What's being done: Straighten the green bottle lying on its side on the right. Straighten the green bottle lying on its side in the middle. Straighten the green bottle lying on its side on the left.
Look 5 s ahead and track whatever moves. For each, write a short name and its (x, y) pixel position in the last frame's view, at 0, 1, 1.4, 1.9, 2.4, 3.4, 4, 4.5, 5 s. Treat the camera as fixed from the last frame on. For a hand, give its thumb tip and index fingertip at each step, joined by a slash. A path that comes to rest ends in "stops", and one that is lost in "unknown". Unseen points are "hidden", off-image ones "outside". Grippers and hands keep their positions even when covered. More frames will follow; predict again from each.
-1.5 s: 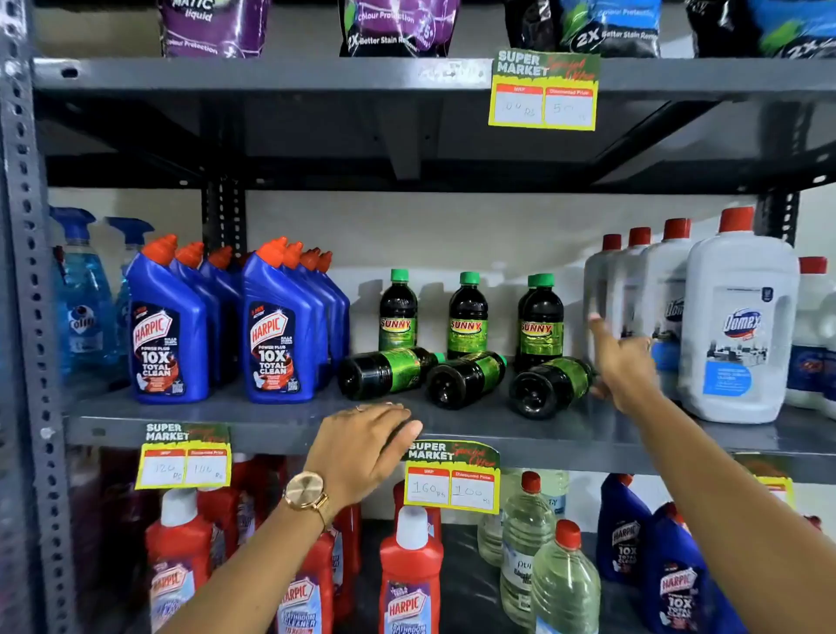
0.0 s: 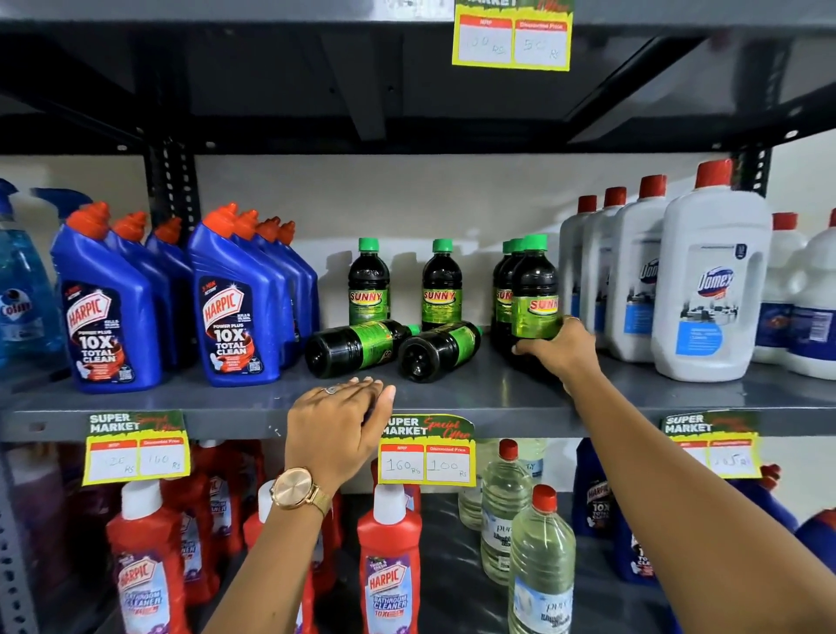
dark Sunny bottle with green cap and label: (439, 352) (439, 352) (435, 353) (449, 305) stops
dark Sunny bottle with green cap and label: (358, 346) (358, 346) (358, 346) (358, 346) (358, 346) (358, 346) (358, 346) (350, 349) (368, 303)
left hand: (389, 390)/(378, 399) (381, 384)/(364, 406) (378, 384)/(361, 409) (374, 382)/(355, 416) (373, 383)/(356, 417) (374, 382)/(355, 416) (348, 398)/(320, 400) stops
right hand: (511, 349)/(541, 336) (481, 295)/(498, 341) (414, 320)/(445, 352) (421, 321)/(472, 321) (425, 347)/(468, 330) (420, 355)/(475, 325) (352, 312)/(391, 367) (353, 316)/(378, 358) (353, 303)/(381, 328)

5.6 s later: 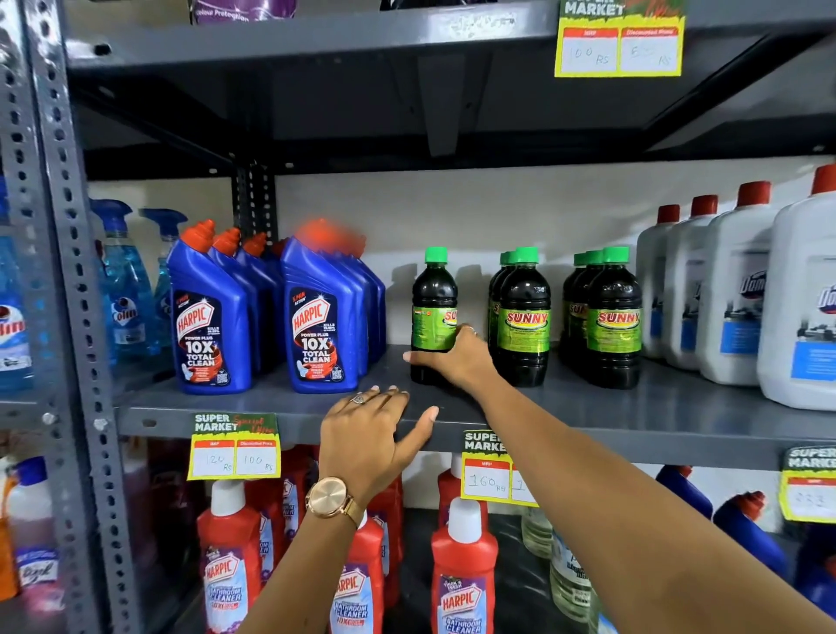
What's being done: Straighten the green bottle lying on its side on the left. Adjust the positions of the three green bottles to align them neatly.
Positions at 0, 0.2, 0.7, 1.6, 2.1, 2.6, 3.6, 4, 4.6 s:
left hand: (429, 412)/(403, 413) (429, 411)/(401, 413) (429, 412)/(403, 412) (431, 412)/(405, 417) (453, 383)/(403, 337) (451, 377)/(416, 350) (446, 383)/(405, 350) (514, 389)/(517, 386) (519, 398)/(519, 391)
right hand: (405, 358)/(444, 340) (407, 361)/(436, 342) (394, 361)/(442, 335) (405, 362)/(435, 347) (514, 384)/(546, 364) (501, 373)/(526, 357) (505, 382)/(522, 363) (599, 375)/(647, 357) (585, 376)/(618, 362)

